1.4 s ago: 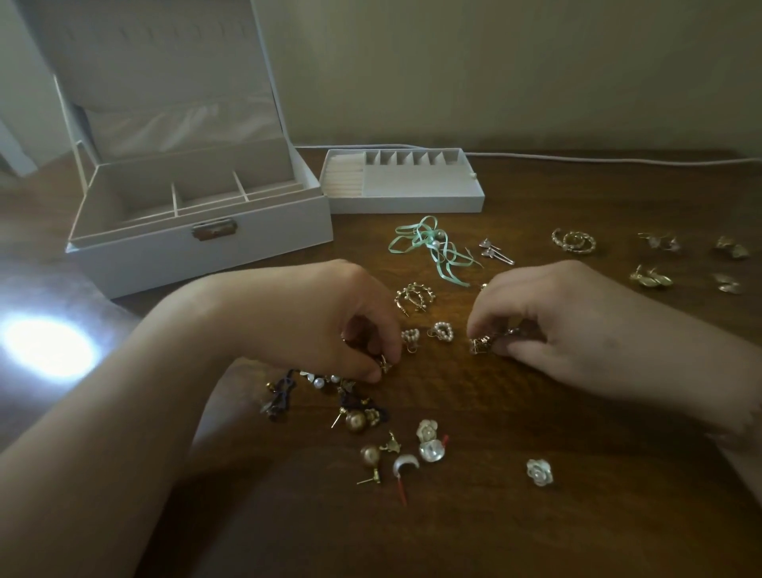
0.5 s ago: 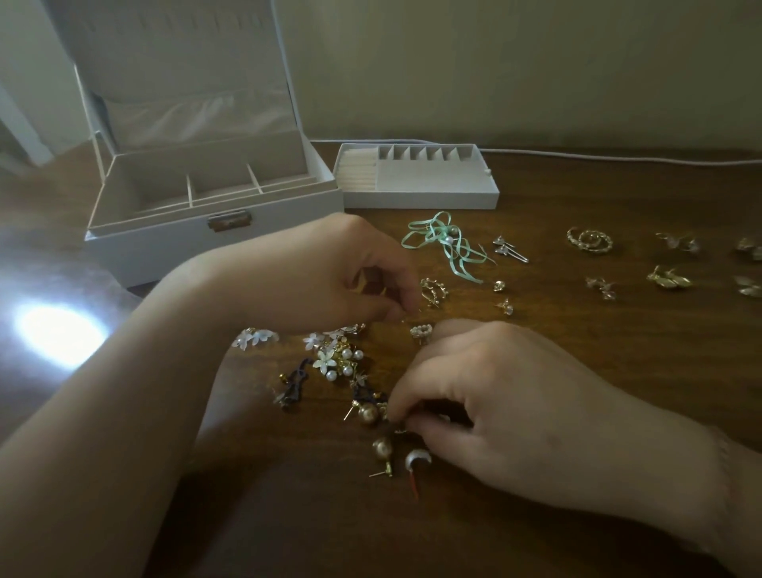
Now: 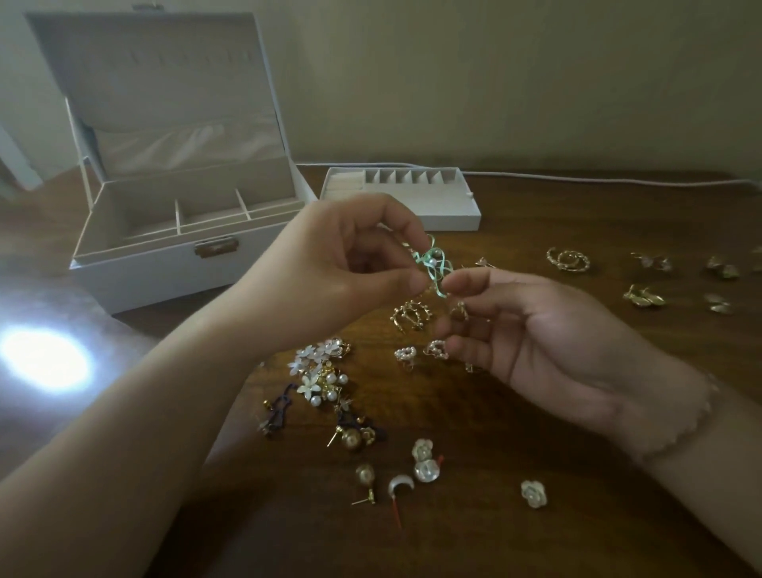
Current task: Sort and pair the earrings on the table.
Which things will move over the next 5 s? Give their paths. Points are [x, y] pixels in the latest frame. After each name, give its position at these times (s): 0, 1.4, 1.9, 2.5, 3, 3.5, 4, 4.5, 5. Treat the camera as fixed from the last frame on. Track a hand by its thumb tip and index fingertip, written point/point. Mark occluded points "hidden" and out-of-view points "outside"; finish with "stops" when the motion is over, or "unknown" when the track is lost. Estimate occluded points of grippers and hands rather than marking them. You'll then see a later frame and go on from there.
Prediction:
small gold stud earring: [426, 284] hidden [617, 359] stops
small gold stud earring: [448, 286] [593, 368] stops
white rose earring: [533, 493] [533, 493] [533, 493] [649, 363] [719, 283] hidden hidden hidden hidden
white rose earring: [423, 449] [423, 449] [423, 449] [602, 351] [729, 282] hidden hidden hidden hidden
lavender flower cluster earring: [312, 355] [312, 355] [312, 355] [312, 355] [312, 355] [312, 355] [297, 362] [301, 315] [236, 347]
lavender flower cluster earring: [241, 361] [241, 361] [241, 361] [241, 361] [241, 361] [241, 361] [241, 361] [241, 361] [218, 353]
left hand: [431, 288]/[426, 254] [349, 313]/[370, 315] [314, 333]/[346, 322] [335, 328]/[354, 322] [336, 334]/[360, 328] [336, 340]/[360, 338] [327, 346]/[342, 336] [285, 299]/[315, 293] [252, 366]/[266, 346]
right hand: [455, 305]/[434, 288] [595, 364]/[556, 353] unknown

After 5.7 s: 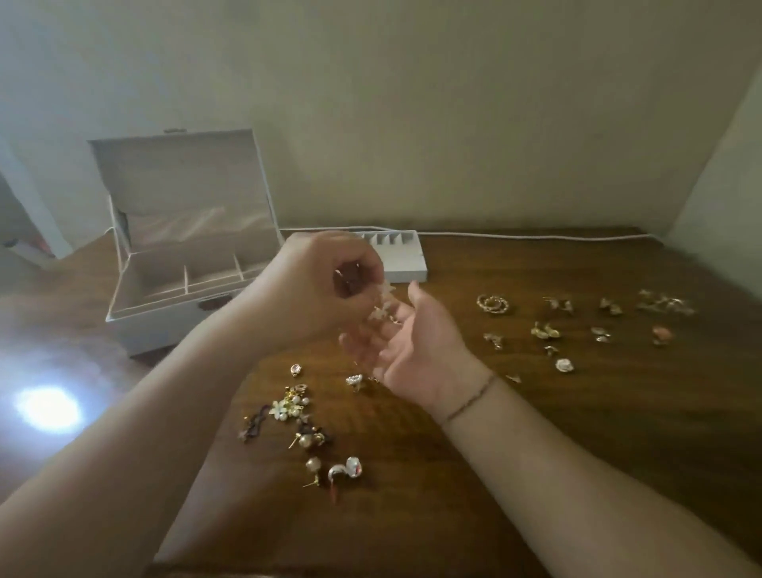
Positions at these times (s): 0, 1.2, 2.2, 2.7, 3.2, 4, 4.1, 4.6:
lavender flower cluster earring: [382, 301] hidden hidden hidden [632, 363] stops
lavender flower cluster earring: [381, 315] hidden hidden hidden [620, 363] stops
round crystal stud earrings: [295, 371] [295, 371] [294, 367] [283, 371] [299, 372] [594, 295] [671, 317] hidden
left hand: [371, 291]/[376, 287] [281, 341]/[289, 335] [284, 376]/[295, 375] [258, 359]/[273, 356] [262, 354]/[279, 348] [281, 373]/[295, 360] [291, 379]/[306, 368] [289, 396]/[318, 372]
right hand: [405, 285]/[362, 300] [546, 343]/[547, 337] [310, 355]/[298, 348] [283, 373]/[270, 370] [305, 366]/[281, 370] [595, 302]/[588, 287] [673, 325]/[663, 312] unknown

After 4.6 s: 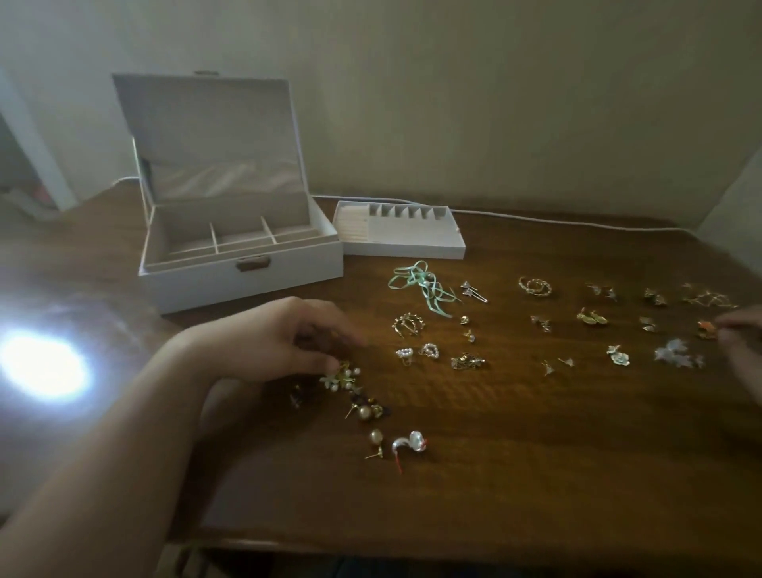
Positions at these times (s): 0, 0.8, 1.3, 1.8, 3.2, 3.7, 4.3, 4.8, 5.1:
silver crescent earrings with red posts: [408, 445] [438, 396] [404, 384] hidden [406, 384] stops
golden pearl stud earrings: [370, 425] [370, 425] [351, 413] [346, 403] [458, 385] hidden hidden hidden hidden
flower and pearl drop earring: [333, 380] [322, 347] [312, 349] [303, 351] [297, 352] [273, 346] [255, 322] [211, 320] [219, 329]
flower and pearl drop earring: [349, 377] hidden hidden [314, 358] [313, 349] [290, 343] stops
left hand: [337, 367]/[369, 343] [367, 363]/[386, 336] [346, 421]/[372, 401] [316, 379]/[347, 353] [292, 353]/[320, 337] [263, 325]/[300, 319] [245, 301]/[274, 286] [230, 257]/[237, 267] [227, 268]/[236, 277]

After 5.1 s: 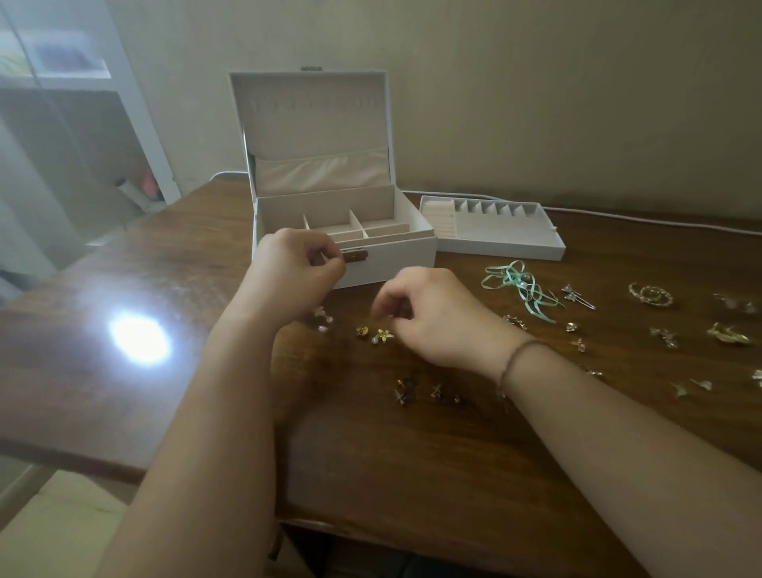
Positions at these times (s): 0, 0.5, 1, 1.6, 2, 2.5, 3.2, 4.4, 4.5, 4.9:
flower and pearl drop earring: [323, 318] [323, 322] hidden hidden hidden hidden hidden hidden hidden [497, 307]
flower and pearl drop earring: [382, 336] [382, 336] [382, 336] [382, 336] [392, 340] [383, 332] [381, 333] [387, 380] [387, 385] [487, 294]
dark violin-shaped earring: [405, 389] [405, 389] [405, 389] [405, 389] [405, 389] [409, 394] [670, 504] outside stops
dark violin-shaped earring: [446, 396] [446, 396] [446, 396] [446, 396] [439, 402] [416, 397] [675, 505] outside stops
gold rose stud earring: [363, 331] [370, 312] [723, 400] [701, 413] [687, 420] stops
left hand: [333, 260]/[342, 269] [346, 275]/[356, 282] [385, 332]/[394, 325] [373, 334]/[398, 321] [391, 342]/[397, 333] [379, 329]/[392, 323] [375, 340]/[394, 331] [365, 311]/[398, 306] [372, 313]/[406, 305] [372, 310]/[416, 306]
right hand: [392, 313]/[368, 316] [372, 306]/[366, 313] [723, 427]/[709, 413] [609, 386]/[586, 369] [433, 393]/[425, 380] [403, 377]/[377, 365] [670, 509]/[643, 501] [411, 370]/[376, 367] [417, 380]/[384, 379] [497, 293]/[499, 279]

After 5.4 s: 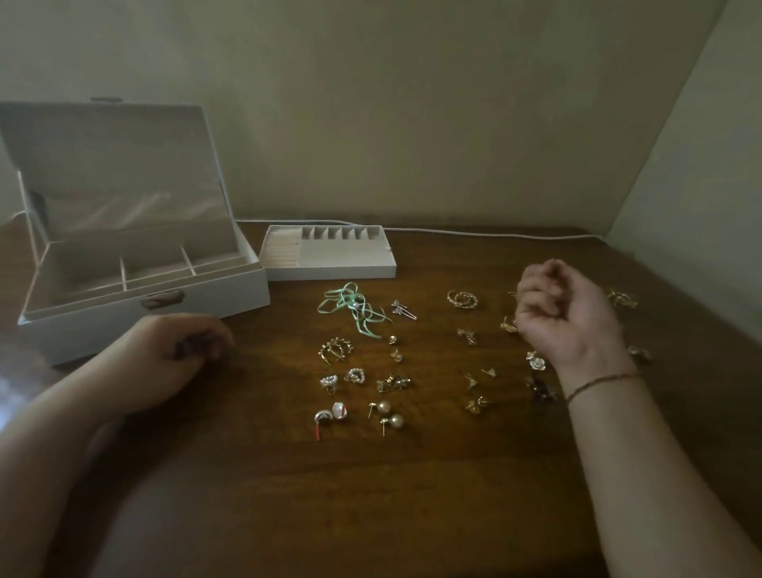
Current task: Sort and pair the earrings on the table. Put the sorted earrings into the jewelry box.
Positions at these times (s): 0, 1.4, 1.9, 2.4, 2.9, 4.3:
white jewelry box: [143, 259] [142, 260] [111, 326] [117, 327] [124, 319] [124, 319]
mint green ribbon earrings: [352, 305] [352, 305] [339, 304] [167, 241] [62, 352] [62, 352]
left hand: [195, 359]/[233, 352] [178, 299]/[165, 283] [168, 404]/[152, 396] outside outside [58, 466]/outside
right hand: [554, 267]/[552, 261] [456, 323]/[448, 301] [353, 309]/[323, 294] [162, 246]/[143, 235] [96, 318]/[15, 325] [462, 317]/[453, 302]

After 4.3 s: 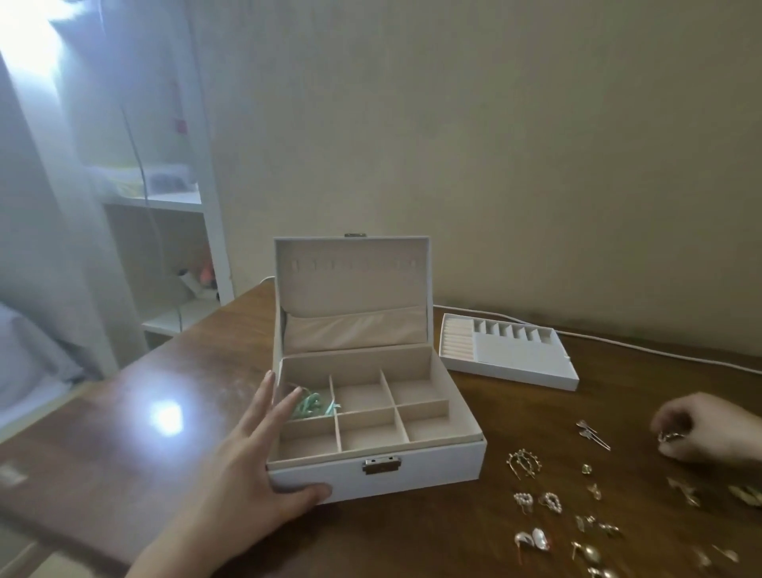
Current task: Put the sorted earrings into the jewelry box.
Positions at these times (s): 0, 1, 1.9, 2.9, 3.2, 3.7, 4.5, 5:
twisted gold hoop earrings: [670, 437] [365, 398] hidden [356, 396] stops
beaded gold hoop earrings: [523, 462] [523, 462] [523, 462] [523, 462] [523, 462] [523, 462] [528, 464] [427, 357]
left hand: [329, 511]/[310, 390] [342, 476]/[316, 426] [343, 477]/[320, 442] unknown
right hand: [663, 458]/[650, 437] [364, 381]/[355, 379] [349, 386]/[342, 380] unknown

